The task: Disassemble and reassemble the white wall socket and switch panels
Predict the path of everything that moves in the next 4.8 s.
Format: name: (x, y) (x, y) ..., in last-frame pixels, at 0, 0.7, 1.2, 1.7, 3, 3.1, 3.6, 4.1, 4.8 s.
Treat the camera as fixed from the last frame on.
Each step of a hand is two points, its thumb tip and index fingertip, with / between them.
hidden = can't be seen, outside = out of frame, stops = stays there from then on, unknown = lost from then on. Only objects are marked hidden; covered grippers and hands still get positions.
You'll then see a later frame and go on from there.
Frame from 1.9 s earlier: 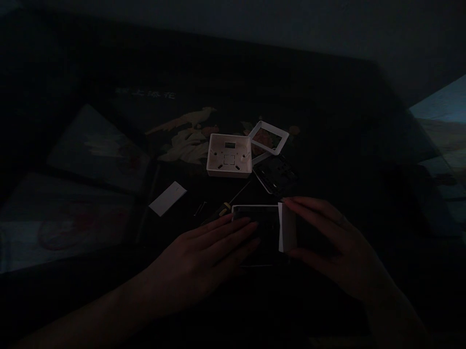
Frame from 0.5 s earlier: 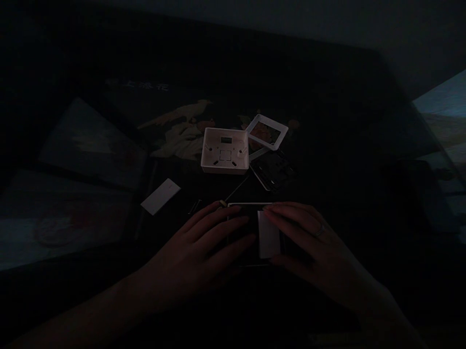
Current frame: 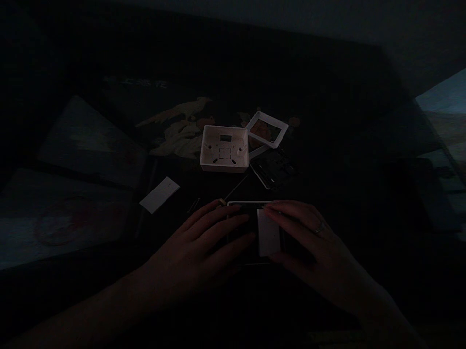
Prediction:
left hand: (239, 257)/(252, 237) (238, 256)/(254, 237) (237, 254)/(254, 237) (235, 252)/(254, 236) (238, 255)/(256, 232) (237, 257)/(259, 239) (241, 261)/(267, 246) (242, 262)/(266, 249) (235, 259)/(262, 249)
right hand: (273, 246)/(261, 212) (269, 230)/(265, 211) (262, 229)/(263, 210) (261, 234)/(264, 208) (261, 255)/(264, 209) (260, 253)/(262, 208) (268, 239)/(263, 209) (265, 227)/(259, 212) (265, 227)/(260, 212)

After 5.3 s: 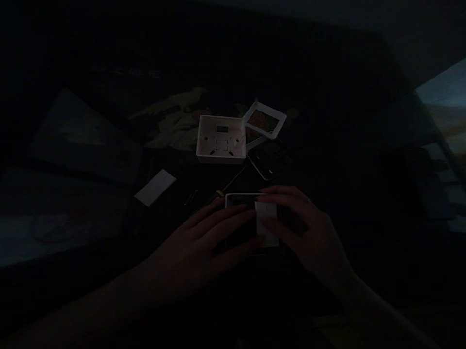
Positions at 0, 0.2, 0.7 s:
left hand: (235, 247)/(262, 239) (237, 247)/(263, 238) (238, 248)/(235, 193)

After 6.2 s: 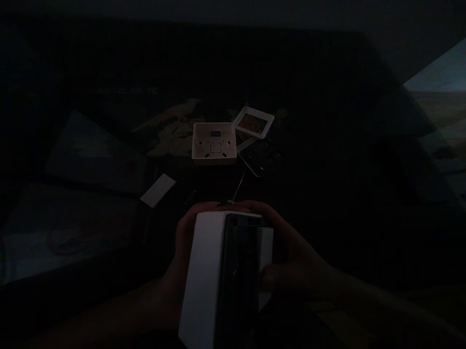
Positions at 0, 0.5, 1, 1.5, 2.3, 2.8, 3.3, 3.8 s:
white switch rocker: (266, 264) (262, 259) (269, 240) (296, 208) (265, 218) (259, 218) stops
white switch rocker: (158, 190) (158, 190) (158, 190) (158, 190) (151, 194) (163, 189) (172, 185) (237, 230)
black switch module in white box: (234, 276) (233, 276) (243, 244) (282, 208) (253, 219) (248, 218) stops
right hand: (259, 292)/(241, 209) (257, 306)/(245, 201) (252, 263)/(256, 194) (287, 228)/(282, 177) (261, 240)/(250, 192) (252, 243)/(247, 193) stops

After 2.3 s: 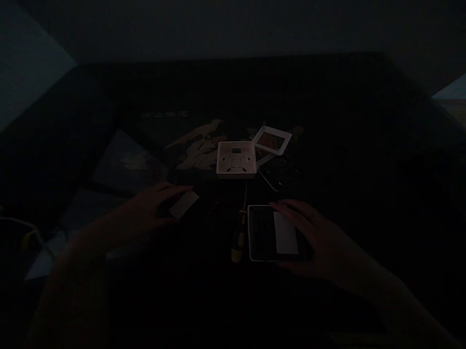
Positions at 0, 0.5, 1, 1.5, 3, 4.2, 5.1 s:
white switch rocker: (184, 204) (193, 199) (201, 195) (259, 240) (261, 231) stops
left hand: (182, 217)/(191, 190) (194, 207)/(189, 189) (200, 203)/(198, 181) (246, 251)/(266, 214) (254, 243)/(265, 214) (256, 244)/(264, 212) (248, 246)/(260, 236)
right hand: (282, 256)/(270, 205) (273, 257)/(268, 206) (272, 260)/(268, 206) (270, 259)/(267, 204) (285, 258)/(271, 244) (277, 246)/(259, 239) (285, 256)/(276, 215)

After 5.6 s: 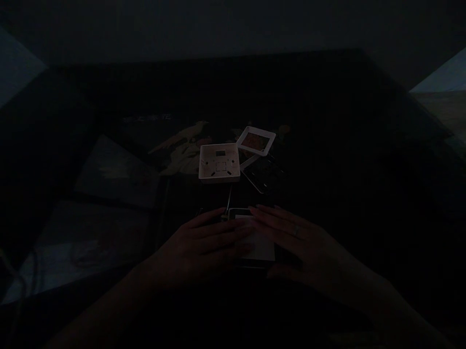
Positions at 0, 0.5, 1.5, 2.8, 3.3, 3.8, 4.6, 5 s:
white square cover frame: (256, 141) (256, 141) hidden (255, 236) (260, 225) (265, 217) (250, 246) (254, 245)
left hand: (234, 261)/(248, 249) (196, 216)/(212, 213) unknown
right hand: (266, 263)/(252, 223) (274, 242)/(265, 211) (285, 220)/(269, 217) (288, 256)/(276, 221) (286, 243)/(283, 220) (283, 243)/(290, 238) (271, 291)/(263, 219) (275, 277)/(267, 221)

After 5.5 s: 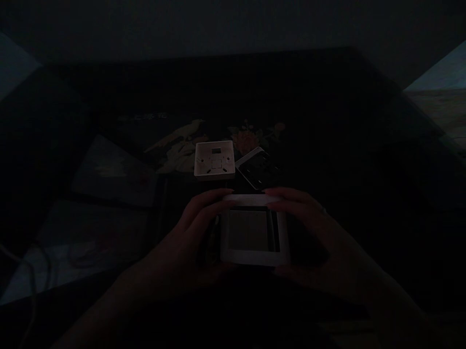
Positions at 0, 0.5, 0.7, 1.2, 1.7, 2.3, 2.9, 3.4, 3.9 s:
white square cover frame: (254, 229) (251, 232) (250, 230) (250, 230) (254, 257) (256, 218) (251, 225) (251, 229) (251, 230)
left hand: (233, 258)/(236, 199) (226, 257)/(244, 207) (224, 255)/(244, 203) (227, 257)/(240, 200) (232, 261)/(243, 206) (248, 263)/(225, 184) (236, 256)/(231, 187) (233, 257)/(239, 197) (232, 256)/(245, 201)
right hand: (273, 260)/(266, 206) (271, 256)/(256, 211) (271, 251)/(255, 209) (270, 251)/(258, 208) (287, 239)/(274, 206) (277, 232)/(270, 195) (281, 236)/(284, 187) (275, 253)/(261, 210) (275, 253)/(261, 211)

